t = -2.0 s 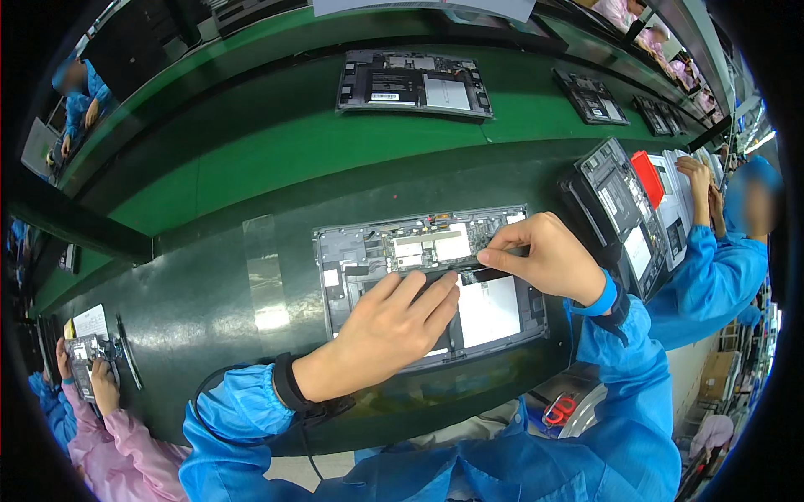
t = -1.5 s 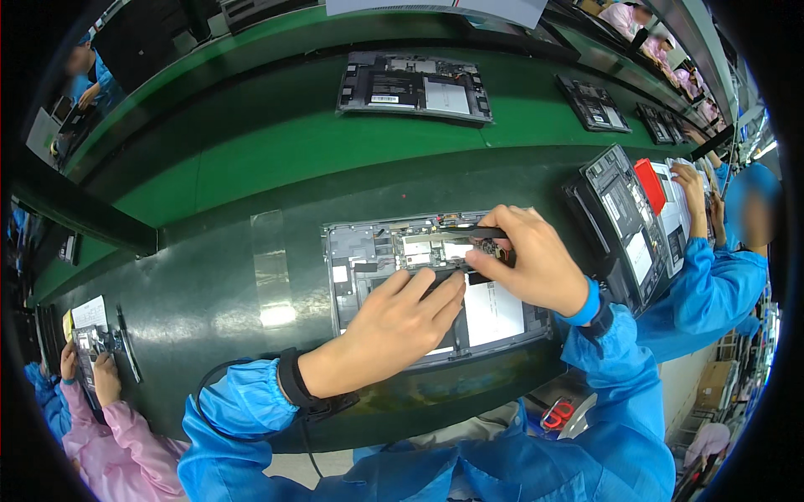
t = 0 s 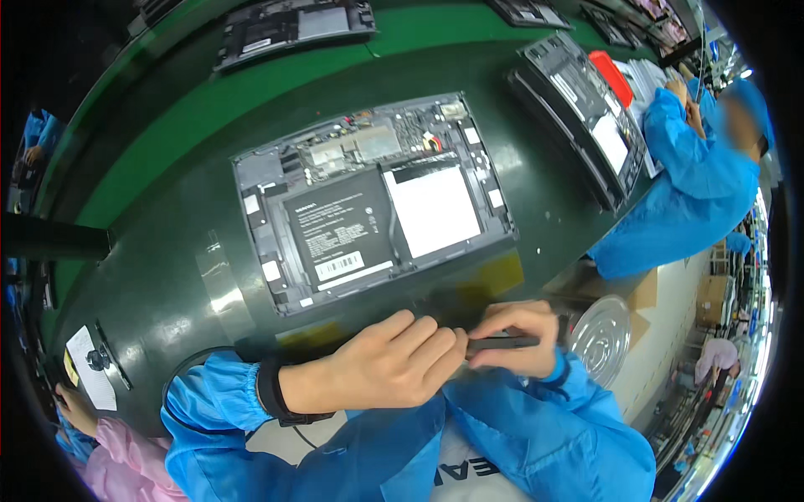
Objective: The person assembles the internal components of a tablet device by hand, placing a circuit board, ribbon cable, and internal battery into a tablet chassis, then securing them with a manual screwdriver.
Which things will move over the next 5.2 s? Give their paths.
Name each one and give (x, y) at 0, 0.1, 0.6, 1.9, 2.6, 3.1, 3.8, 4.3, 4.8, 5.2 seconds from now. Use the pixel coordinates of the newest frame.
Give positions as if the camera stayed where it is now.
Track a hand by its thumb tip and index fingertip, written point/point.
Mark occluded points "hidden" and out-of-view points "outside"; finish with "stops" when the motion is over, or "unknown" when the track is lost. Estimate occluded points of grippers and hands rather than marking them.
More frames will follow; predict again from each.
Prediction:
black tweezers: (502, 343) (494, 339) (522, 302) (529, 273) (552, 222) (478, 204) (493, 206) (483, 58) (432, 87) (427, 90)
small yellow tape piece: hidden hidden hidden (481, 279) (466, 216) (404, 215) (405, 214) hidden hidden hidden
small yellow tape piece: hidden hidden hidden hidden hidden hidden (417, 207) (434, 101) (435, 155) (437, 155)
left hand: (435, 344)/(444, 327) (439, 345)/(444, 331) (452, 350)/(466, 298) (456, 348)/(471, 296) (389, 308)/(404, 274) (380, 282)/(396, 233) (390, 292)/(390, 231) (436, 198)/(418, 140) (431, 223)/(450, 172) (433, 226)/(447, 170)
right hand: (463, 359)/(470, 331) (447, 360)/(463, 333) (498, 310)/(515, 291) (503, 283)/(511, 272) (527, 227)/(532, 211) (451, 211)/(451, 197) (466, 210)/(467, 198) (481, 60)/(478, 18) (431, 98)/(427, 58) (425, 106)/(421, 67)

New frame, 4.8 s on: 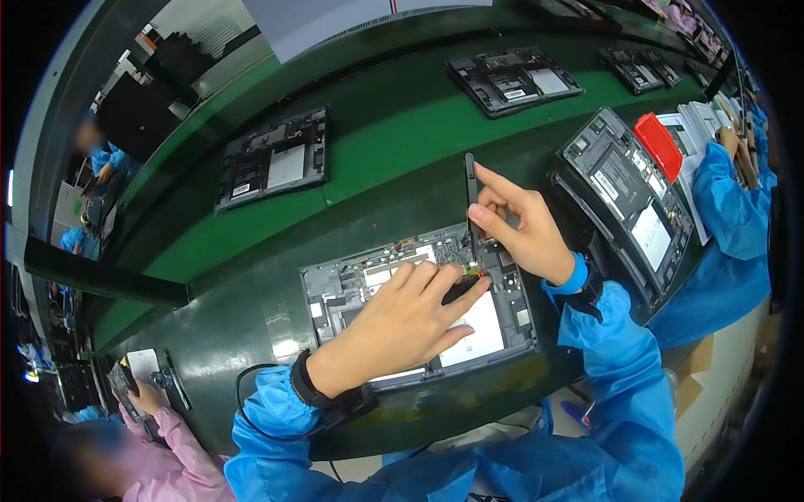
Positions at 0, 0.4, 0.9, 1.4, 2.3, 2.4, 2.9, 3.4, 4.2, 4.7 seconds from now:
black tweezers: (472, 201) (467, 205) (499, 209) (527, 195) (521, 190) (490, 188) (578, 210) (541, 195) (471, 275) (453, 289)
open tablet chassis with battery: (418, 307) (418, 307) (411, 308) (351, 177) (240, 192) stops
open tablet chassis with battery: (514, 80) (514, 80) (514, 80) (514, 80) (525, 91) (485, 59) (400, 213) (410, 304) (414, 312) (414, 312)
left hand: (464, 331)/(484, 287) (466, 333)/(482, 286) (334, 349)/(309, 314) (257, 186)/(256, 168) (456, 84)/(445, 92) (412, 46)/(412, 51) (273, 226)/(277, 208) (314, 323)/(308, 308) (424, 344)/(429, 317) (422, 341)/(428, 321)
right hand: (471, 214)/(468, 167) (465, 222)/(463, 179) (496, 209)/(490, 184) (526, 195)/(523, 170) (514, 201)/(514, 177) (484, 201)/(484, 171) (572, 219)/(591, 171) (531, 208)/(529, 185) (466, 285)/(471, 270) (464, 297)/(462, 281)

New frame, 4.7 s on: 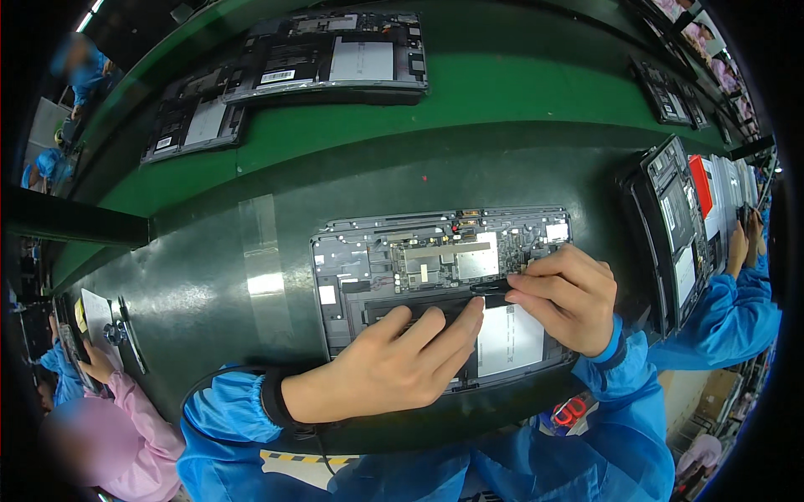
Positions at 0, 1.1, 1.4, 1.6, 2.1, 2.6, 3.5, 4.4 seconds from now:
black tweezers: (500, 286) (552, 280) (550, 274) (550, 268) (517, 248) (508, 284) (540, 465) (543, 432)
left hand: (447, 342)/(461, 319) (442, 338)/(465, 314) (441, 337)/(463, 312) (443, 339)/(464, 314) (436, 343)/(458, 312) (441, 340)/(463, 309) (474, 460)/(487, 449) (456, 441)/(487, 405)
right hand: (510, 297)/(518, 281) (518, 281)/(534, 271) (507, 277)/(522, 272) (507, 273)/(521, 274) (506, 272)/(525, 251) (510, 291)/(501, 270) (503, 476)/(515, 457) (522, 421)/(528, 419)

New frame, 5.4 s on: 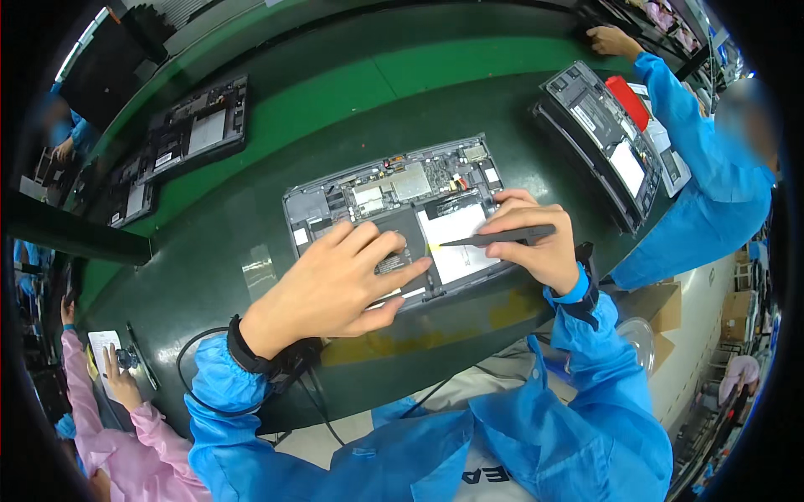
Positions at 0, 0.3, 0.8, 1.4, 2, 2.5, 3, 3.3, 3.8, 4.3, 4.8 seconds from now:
black tweezers: (500, 237) (490, 236) (555, 293) (525, 349) (605, 285) (466, 114) (449, 132) (445, 135) (487, 134) (510, 129) (465, 160)
open tablet chassis with battery: (400, 228) (400, 228) (400, 228) (400, 228) (400, 228) (400, 228) (400, 228) (400, 228) (400, 228) (376, 217) (356, 61)
small yellow tape piece: hidden hidden hidden (475, 338) (543, 284) (463, 169) (459, 187) (456, 189) (452, 189) hidden hidden
left hand: (387, 298)/(427, 265) (388, 300)/(422, 263) (416, 334)/(446, 299) (425, 360)/(448, 331) (443, 355)/(474, 330) (453, 236)/(467, 191) (448, 247)/(464, 201) (449, 244)/(468, 208) (420, 254)/(433, 187) (267, 220)/(241, 192) (300, 67)/(295, 61)
right hand: (486, 254)/(485, 232) (473, 254)/(470, 234) (544, 299)/(543, 288) (503, 352)/(508, 336) (607, 304)/(606, 270) (466, 115)/(461, 80) (449, 138)/(443, 105) (445, 145)/(441, 110) (484, 136)/(480, 107) (516, 123)/(508, 97) (460, 163)/(469, 148)

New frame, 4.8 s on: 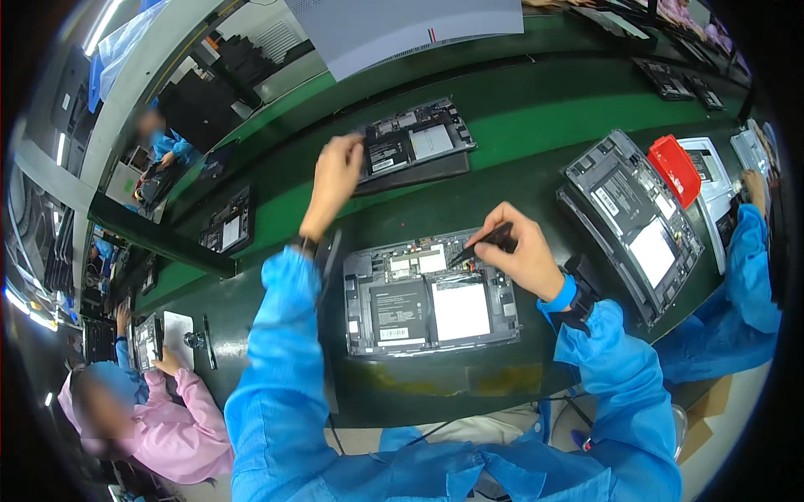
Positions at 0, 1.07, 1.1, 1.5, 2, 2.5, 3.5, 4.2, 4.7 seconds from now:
black tweezers: (482, 245) (452, 296) (452, 299) (457, 281) (456, 278) (453, 278) (471, 272) (484, 268) (472, 257)
open tablet chassis with battery: (408, 141) (355, 162) stops
left hand: (360, 147)/(357, 138) (426, 329)/(432, 305) (426, 329)/(432, 305) (424, 331)/(433, 305) (424, 331)/(434, 304) (426, 332)/(434, 305) (426, 328)/(435, 298) stops
right hand: (478, 248)/(487, 234) (462, 295)/(446, 282) (463, 296)/(448, 284) (468, 289)/(466, 271) (467, 284)/(461, 267) (466, 285)/(459, 268) (470, 276)/(479, 268) (461, 273)/(477, 274) (466, 269)/(479, 266)

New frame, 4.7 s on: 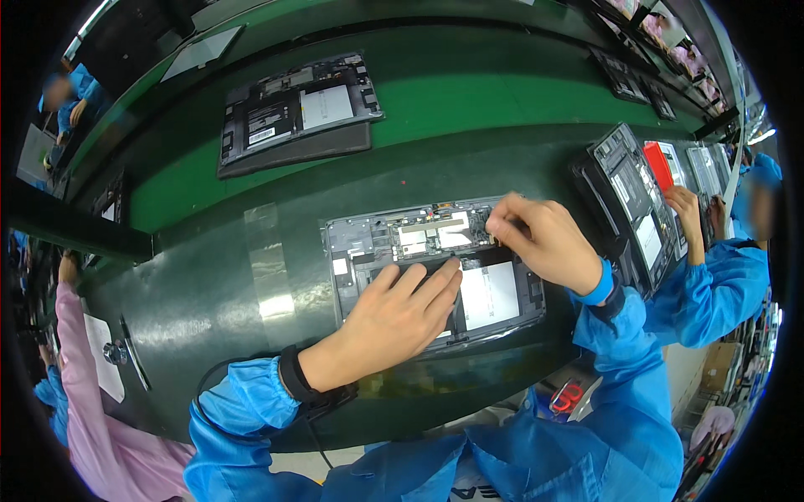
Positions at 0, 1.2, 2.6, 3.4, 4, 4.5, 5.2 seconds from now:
black tweezers: (490, 228) (487, 285) (551, 348) (572, 328) (522, 274) (563, 294) (543, 369)
small yellow tape piece: hidden hidden (504, 331) (510, 317) (460, 272) stops
left hand: (438, 309)/(453, 275) (431, 386)/(449, 361) (469, 393)/(487, 349) (468, 393)/(485, 358) (434, 331)/(454, 290) (456, 361)/(475, 320) (454, 387)/(477, 350)
right hand: (486, 242)/(494, 239) (482, 278)/(460, 248) (521, 352)/(535, 337) (541, 335)/(554, 318) (497, 285)/(501, 269) (550, 299)/(552, 288) (513, 365)/(521, 346)

